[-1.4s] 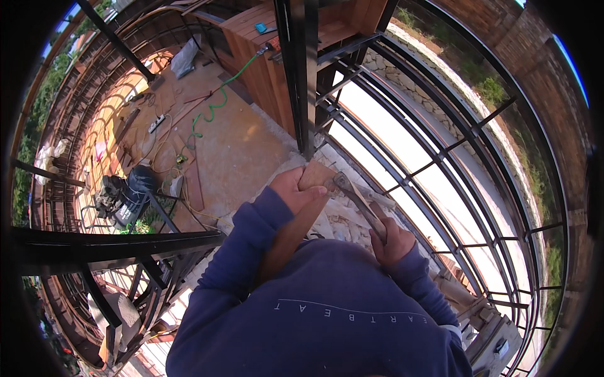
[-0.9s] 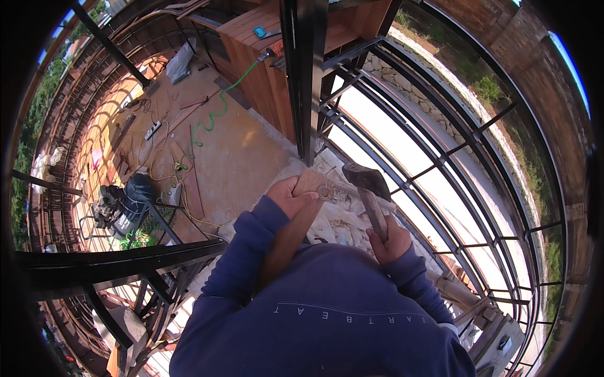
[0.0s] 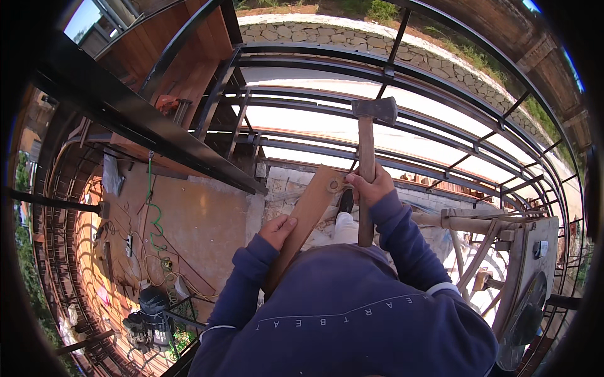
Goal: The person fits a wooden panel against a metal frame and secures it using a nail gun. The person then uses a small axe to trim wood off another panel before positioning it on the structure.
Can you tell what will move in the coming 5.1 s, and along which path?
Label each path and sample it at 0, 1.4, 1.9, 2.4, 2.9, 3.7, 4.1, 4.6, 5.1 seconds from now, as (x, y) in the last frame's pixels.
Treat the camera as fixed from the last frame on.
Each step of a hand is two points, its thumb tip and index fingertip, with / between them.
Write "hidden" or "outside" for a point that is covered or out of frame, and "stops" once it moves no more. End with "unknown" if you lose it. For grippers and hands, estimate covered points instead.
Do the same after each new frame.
short wooden plank: (302, 223) (336, 104) (349, 104) (344, 98) (335, 113) (348, 116) (350, 115) (355, 120) (358, 117)
small axe with wooden handle: (367, 156) (386, 98) (409, 103) (382, 91) (395, 106) (380, 79) (381, 91) (375, 110) (375, 108)
small metal ring washer: (334, 185) (345, 63) (353, 62) (344, 55) (347, 73) (356, 80) (356, 78) (350, 85) (354, 84)
left hand: (293, 220)/(295, 225) (336, 95)/(344, 105) (352, 103)/(357, 113) (347, 97)/(353, 111) (335, 96)/(329, 114) (347, 104)/(337, 115) (350, 103)/(342, 113) (344, 88)/(344, 98) (351, 82)/(349, 89)
right hand: (351, 176)/(356, 175) (390, 120)/(394, 118) (395, 105)/(397, 100) (386, 109)/(390, 108) (393, 121)/(398, 121) (388, 95)/(386, 78) (378, 105)/(383, 101) (366, 123)/(370, 120) (368, 122)/(369, 118)

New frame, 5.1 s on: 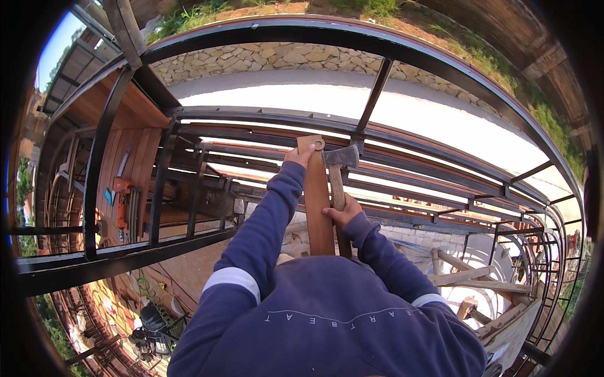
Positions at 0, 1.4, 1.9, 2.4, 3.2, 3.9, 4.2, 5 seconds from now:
short wooden plank: (317, 196) (319, 195) (319, 195) (316, 193) (301, 208) (305, 234) (303, 243) (297, 250)
small axe with wooden handle: (337, 187) (344, 158) (341, 157) (352, 166) (379, 175) (391, 188) (400, 228) (391, 216)
small metal ring washer: (318, 144) (321, 144) (319, 144) (314, 140) (319, 197) (329, 217) (325, 223) (315, 238)
left hand: (312, 144)/(312, 149) (314, 142)/(310, 150) (314, 142)/(310, 150) (305, 138)/(311, 143) (299, 196)/(305, 180) (313, 218)/(306, 199) (310, 244)/(302, 234) (296, 238)/(292, 221)
right hand: (324, 210)/(330, 199) (352, 179)/(359, 172) (351, 178)/(358, 173) (344, 182)/(353, 173) (336, 206)/(345, 192) (346, 223)/(356, 208) (341, 245)/(359, 235) (337, 241)/(352, 232)

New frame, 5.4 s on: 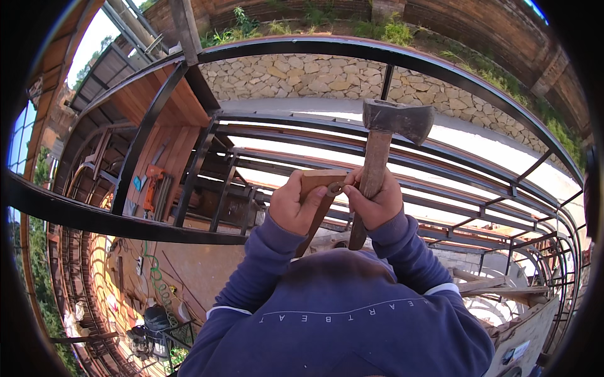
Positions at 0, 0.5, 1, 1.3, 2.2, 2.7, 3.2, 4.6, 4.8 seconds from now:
short wooden plank: (318, 205) (293, 219) (289, 236) (289, 239) (293, 227) (300, 212) (281, 209) (326, 199) (329, 195)
small axe with wooden handle: (376, 160) (380, 184) (372, 203) (372, 204) (352, 182) (358, 173) (322, 178) (373, 167) (373, 165)
small metal ring washer: (336, 188) (314, 187) (316, 204) (317, 210) (317, 191) (324, 184) (295, 182) hidden hidden
left hand: (324, 188)/(316, 181) (308, 189)/(301, 176) (307, 204)/(303, 192) (309, 210)/(307, 199) (304, 189)/(302, 180) (306, 184)/(297, 182) (255, 160)/(268, 159) (331, 169)/(332, 175) (334, 167)/(335, 173)
right hand: (348, 190)/(355, 180) (383, 213)/(374, 191) (373, 211)/(362, 213) (371, 216)/(365, 216) (327, 199)/(335, 193) (335, 188)/(341, 181) (304, 187)/(309, 182) (371, 176)/(378, 168) (372, 173)/(377, 164)

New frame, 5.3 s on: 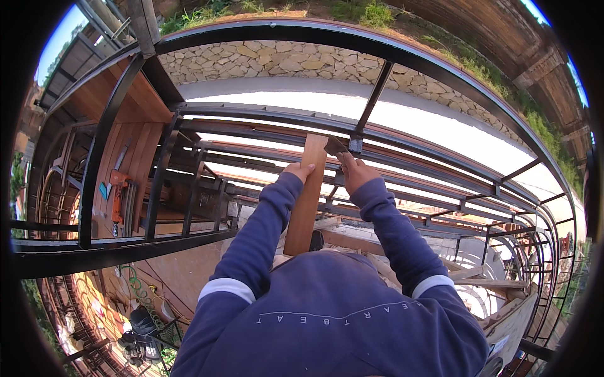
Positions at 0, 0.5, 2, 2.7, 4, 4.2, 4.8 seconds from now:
short wooden plank: (308, 194) (309, 193) (295, 195) (300, 193) (332, 209) (323, 212) (311, 216)
small axe with wooden handle: (343, 160) (343, 156) (328, 178) (338, 179) (388, 201) (383, 198) (367, 197)
small metal ring washer: hidden hidden hidden hidden (370, 185) (365, 180) (349, 184)
left hand: (311, 164)/(309, 171) (313, 163)/(310, 169) (289, 167)/(306, 176) (302, 169)/(306, 164) (341, 195)/(338, 187) (334, 195)/(330, 189) (320, 198)/(317, 190)
right hand: (348, 167)/(345, 155) (346, 164)/(348, 153) (309, 181)/(315, 176) (321, 180)/(323, 173) (378, 189)/(380, 187) (372, 185)/(374, 183) (355, 185)/(359, 184)

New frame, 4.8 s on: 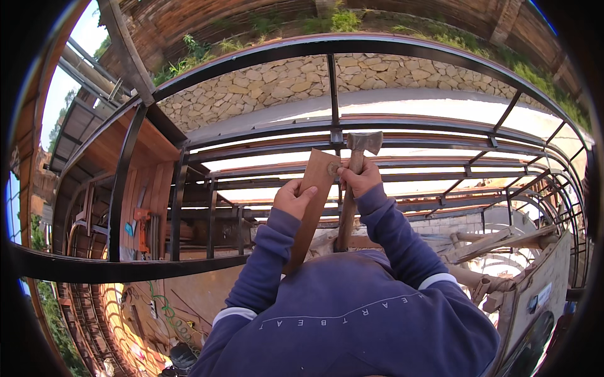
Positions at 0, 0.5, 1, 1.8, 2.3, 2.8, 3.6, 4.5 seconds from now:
short wooden plank: (311, 207) (308, 208) (303, 198) (307, 193) (307, 194) (307, 193) (312, 196) (313, 198)
small axe with wooden handle: (354, 176) (340, 175) (351, 169) (340, 149) (334, 146) (332, 145) (339, 150) (338, 149)
small metal ring washer: (334, 169) (324, 167) (322, 162) (324, 154) stops
left hand: (314, 188)/(311, 184) (318, 176)/(310, 181) (321, 167)/(309, 171) (322, 158)/(306, 166) (323, 158)/(306, 167) (322, 158)/(306, 167) (322, 157)/(313, 168) (322, 156)/(313, 167)
right hand: (340, 168)/(344, 167) (326, 168)/(331, 169) (340, 163)/(344, 163) (338, 152)/(340, 146) (339, 149)/(342, 145) (339, 150)/(342, 147) (338, 157)/(342, 150) (340, 156)/(345, 149)

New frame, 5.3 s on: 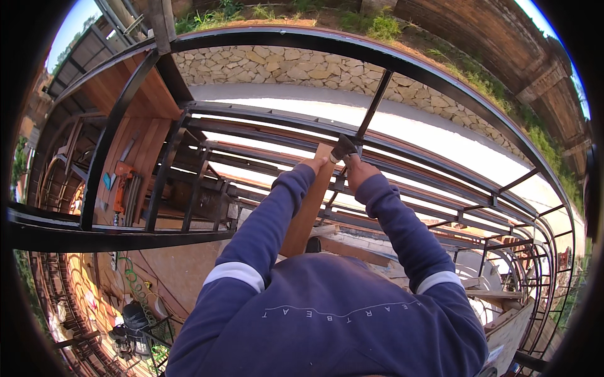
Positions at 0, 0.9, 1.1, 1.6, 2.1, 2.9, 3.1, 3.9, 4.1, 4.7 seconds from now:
short wooden plank: (310, 201) (311, 198) (310, 202) (294, 213) (278, 222) (183, 304) (163, 342) (160, 371) (164, 363) (166, 347)
small axe with wooden handle: (349, 160) (363, 178) (357, 180) (340, 184) (324, 188) (272, 239) (243, 266) (158, 359) (163, 357) (174, 326)
small metal ring washer: (334, 157) (337, 160) (333, 167) (314, 177) (297, 184) (162, 274) (154, 296) (138, 356) (144, 347) (145, 325)
left hand: (325, 157)/(316, 166) (322, 162)/(317, 164) (319, 170)/(315, 166) (300, 183)/(298, 176) (285, 191)/(285, 187) (158, 287)/(162, 275) (136, 337)/(143, 326) (139, 357)/(151, 359) (146, 349)/(159, 354) (151, 327)/(165, 337)
right hand: (350, 169)/(355, 163) (349, 168)/(353, 167) (342, 170)/(344, 170) (324, 181)/(324, 179) (308, 189)/(308, 186) (270, 251)/(271, 238) (247, 280)/(245, 268) (158, 355)/(141, 355) (164, 353)/(148, 353) (165, 329)/(159, 321)

